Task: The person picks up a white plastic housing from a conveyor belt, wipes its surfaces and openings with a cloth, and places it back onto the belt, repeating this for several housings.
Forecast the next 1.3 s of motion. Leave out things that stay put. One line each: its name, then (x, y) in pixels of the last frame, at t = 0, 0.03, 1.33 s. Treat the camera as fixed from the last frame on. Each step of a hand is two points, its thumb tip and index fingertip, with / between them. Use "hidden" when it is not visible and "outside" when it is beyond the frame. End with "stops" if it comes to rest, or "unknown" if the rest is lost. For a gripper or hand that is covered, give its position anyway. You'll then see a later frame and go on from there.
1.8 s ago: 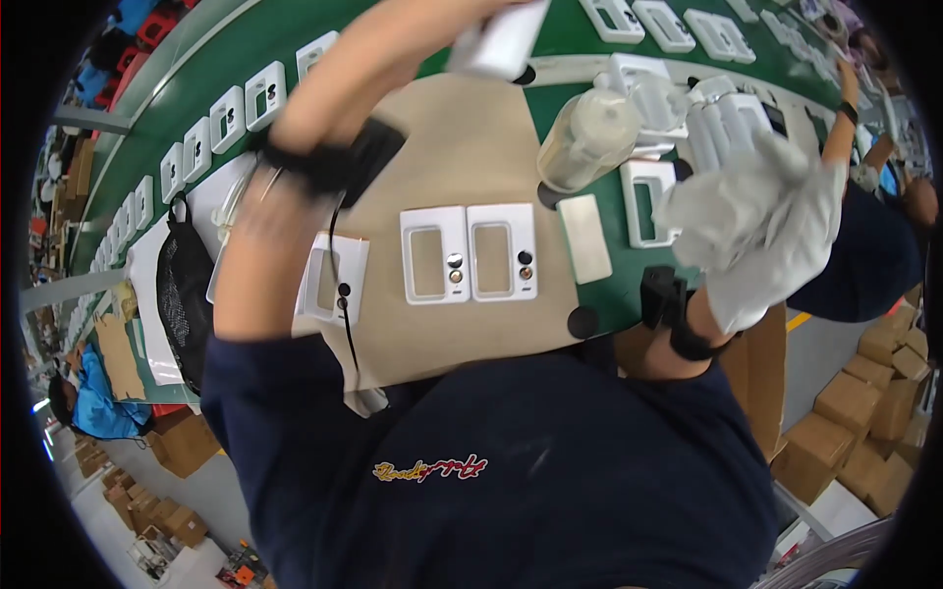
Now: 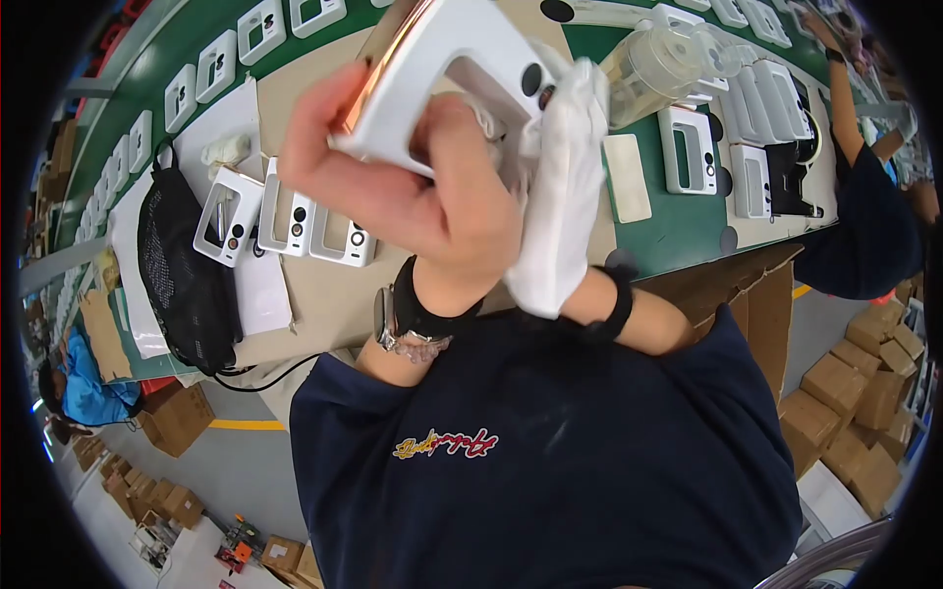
white plastic housing with copper trim: (449, 81) (448, 82) outside
white wiping cloth: (516, 147) (517, 140) (786, 194)
left hand: (421, 96)/(347, 64) (432, 104)/(352, 72) outside
right hand: (540, 108)/(541, 74) (522, 109)/(539, 75) (852, 211)/(828, 170)

